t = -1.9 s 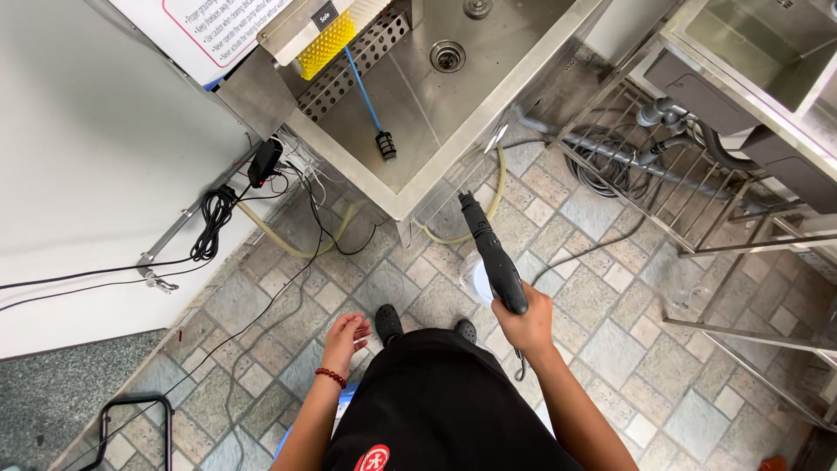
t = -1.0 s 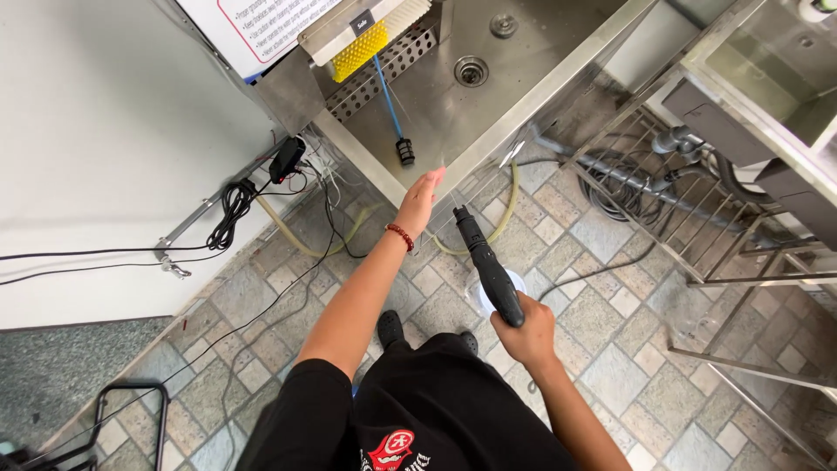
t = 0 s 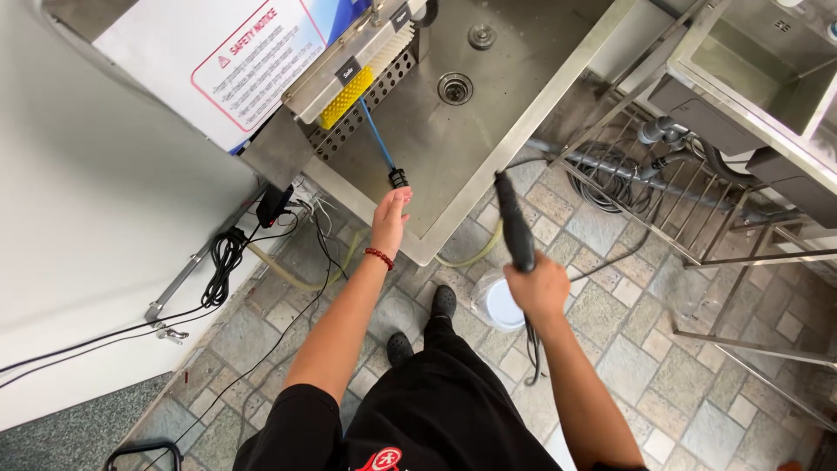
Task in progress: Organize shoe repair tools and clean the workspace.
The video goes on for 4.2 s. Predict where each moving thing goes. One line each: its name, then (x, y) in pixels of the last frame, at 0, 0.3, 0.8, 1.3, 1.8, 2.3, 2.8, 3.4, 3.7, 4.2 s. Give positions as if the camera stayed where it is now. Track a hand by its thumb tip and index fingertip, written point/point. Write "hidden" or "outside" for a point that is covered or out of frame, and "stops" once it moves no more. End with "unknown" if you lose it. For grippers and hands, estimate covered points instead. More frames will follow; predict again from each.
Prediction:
black spray gun with yellow trigger: (515, 228) (539, 160) (522, 162) (510, 181) (456, 246) (435, 265) (452, 365) (424, 390) (419, 388) (411, 387)
left hand: (397, 193)/(411, 189) (390, 192)/(396, 190) (397, 189)/(398, 187) (399, 201)/(397, 193) (259, 302)/(256, 297) (281, 299)/(276, 288) (302, 252)/(294, 240) (258, 227)/(256, 225) (253, 216)/(252, 219) (255, 215)/(255, 219)
right hand: (510, 268)/(523, 262) (532, 195)/(544, 195) (519, 191)/(530, 194) (497, 209)/(516, 213) (437, 281)/(448, 282) (413, 298)/(421, 289) (426, 393)/(432, 366) (397, 410)/(410, 386) (393, 403)/(406, 382) (389, 396)/(402, 381)

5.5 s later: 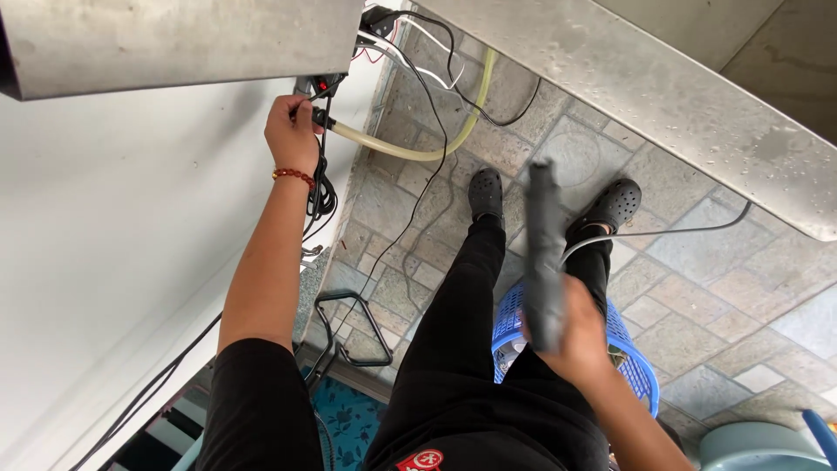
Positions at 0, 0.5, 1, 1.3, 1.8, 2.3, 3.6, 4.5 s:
black spray gun with yellow trigger: (544, 262) (333, 170) (337, 147) (348, 172) (342, 161) (345, 161) (328, 157) (348, 166)
small black inline switch box on a cord: hidden hidden hidden hidden (419, 28) (425, 24) (433, 52) (426, 52)
left hand: (305, 103)/(307, 104) (283, 120)/(293, 114) (327, 136)/(319, 114) (351, 168)/(338, 148) (345, 164)/(337, 149) (348, 166)/(340, 150) (337, 162)/(327, 146) (363, 178)/(346, 160)
right hand: (523, 320)/(545, 285) (357, 210)/(365, 174) (414, 122)/(416, 116) (450, 29)/(449, 38) (424, 29)/(417, 47) (431, 38)/(441, 34) (440, 67)/(454, 34) (444, 29)/(428, 3)

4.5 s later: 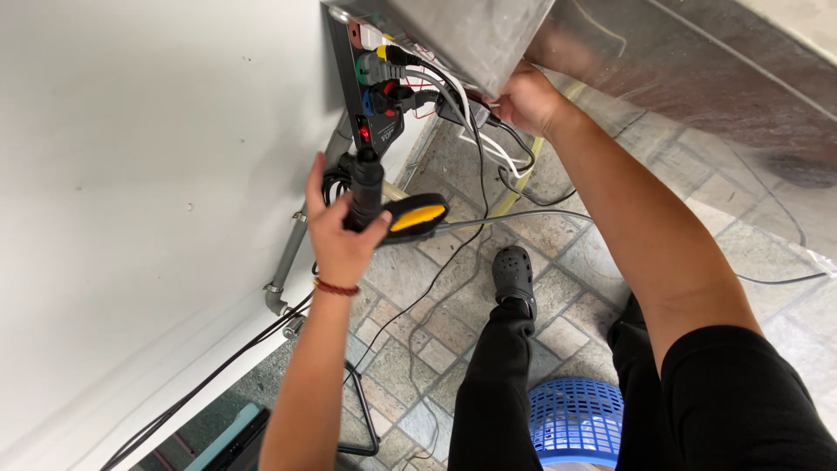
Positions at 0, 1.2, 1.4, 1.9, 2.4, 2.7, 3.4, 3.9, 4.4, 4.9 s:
black spray gun with yellow trigger: (375, 205) (434, 244) (431, 236) (447, 246) (480, 318) (481, 319) (491, 313) stops
small black inline switch box on a cord: (462, 110) (443, 95) (446, 94) (443, 92) (452, 92) stops
left hand: (388, 219)/(375, 199) (441, 252)/(424, 232) (443, 243)/(421, 228) (463, 222)/(446, 236) (492, 307)/(472, 308) (494, 311)/(474, 311) (503, 314)/(483, 306) (504, 311)/(485, 302) stops
right hand: (483, 92)/(470, 68) (457, 90)/(452, 81) (452, 91)/(447, 79) (448, 97)/(447, 83) (451, 91)/(452, 75) (457, 94)/(455, 68) (447, 96)/(451, 64) (451, 98)/(444, 68) (460, 100)/(448, 83) (467, 105)/(449, 85)

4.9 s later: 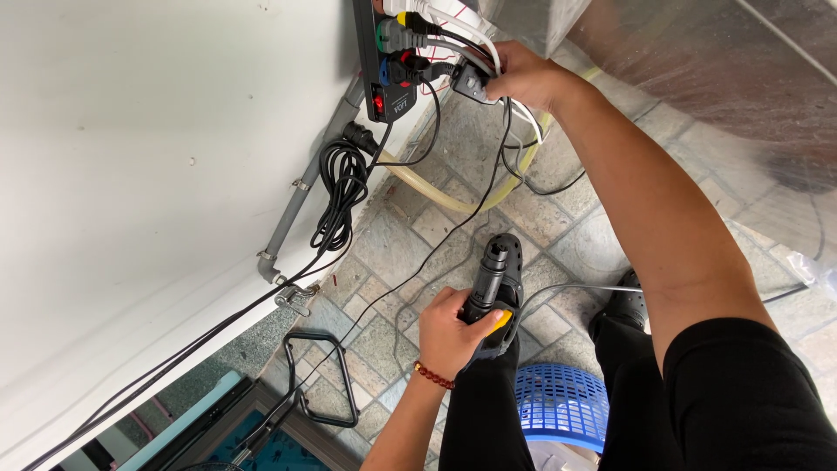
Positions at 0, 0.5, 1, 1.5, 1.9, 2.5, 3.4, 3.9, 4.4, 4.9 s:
black spray gun with yellow trigger: (487, 305) (489, 304) (487, 302) (486, 302) (486, 300) (483, 287) (761, 467) outside outside outside
left hand: (501, 313)/(481, 298) (503, 314)/(483, 297) (498, 310)/(479, 294) (498, 312)/(479, 294) (497, 309)/(479, 291) (494, 295)/(475, 279) outside/(798, 416) outside/(832, 312) (381, 351)/(372, 362) (418, 294)/(418, 297)
right hand: (485, 96)/(469, 72) (474, 95)/(464, 65) (480, 91)/(472, 57) (481, 91)/(477, 45) (487, 91)/(465, 38) (480, 99)/(506, 57) outside outside outside outside

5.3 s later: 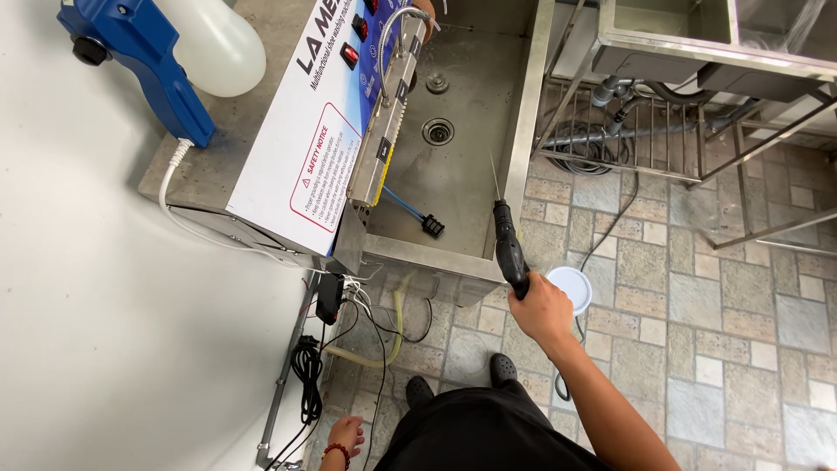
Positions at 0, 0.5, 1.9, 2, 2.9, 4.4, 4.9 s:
black spray gun with yellow trigger: (510, 253) (494, 257) (505, 210) (502, 214) (488, 227) (467, 212) (430, 205)
left hand: (362, 415)/(363, 419) (345, 410)/(348, 414) (419, 378)/(419, 380) (420, 389)/(419, 391) (428, 409)/(427, 412) (425, 287)/(414, 271) (424, 295)/(411, 272)
right hand: (510, 291)/(525, 289) (493, 293)/(508, 291) (522, 243)/(531, 234) (522, 241)/(532, 234) (513, 253)/(519, 244) (483, 242)/(494, 235) (443, 236)/(453, 227)

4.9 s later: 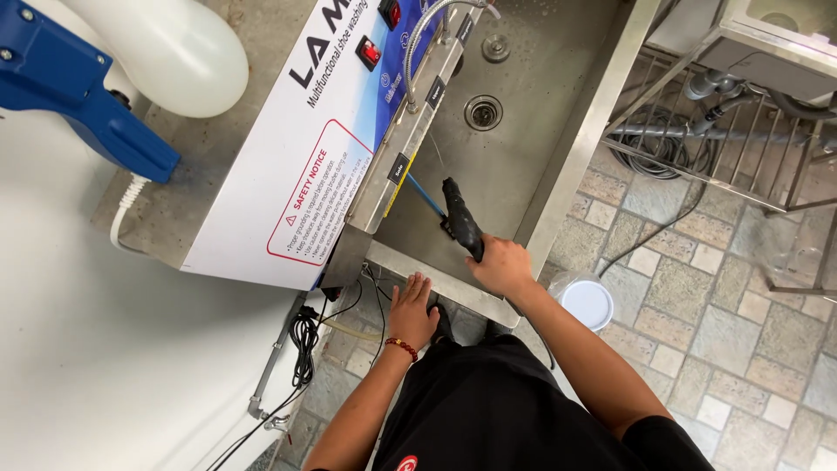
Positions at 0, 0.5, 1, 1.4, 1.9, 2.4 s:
black spray gun with yellow trigger: (462, 222) (456, 207) (460, 213) (471, 226) (488, 243) (502, 252)
right hand: (468, 262)/(482, 252) (462, 244)/(476, 236) (467, 249)/(481, 243) (478, 264)/(493, 256) (493, 280)/(508, 273) (508, 290)/(523, 285)

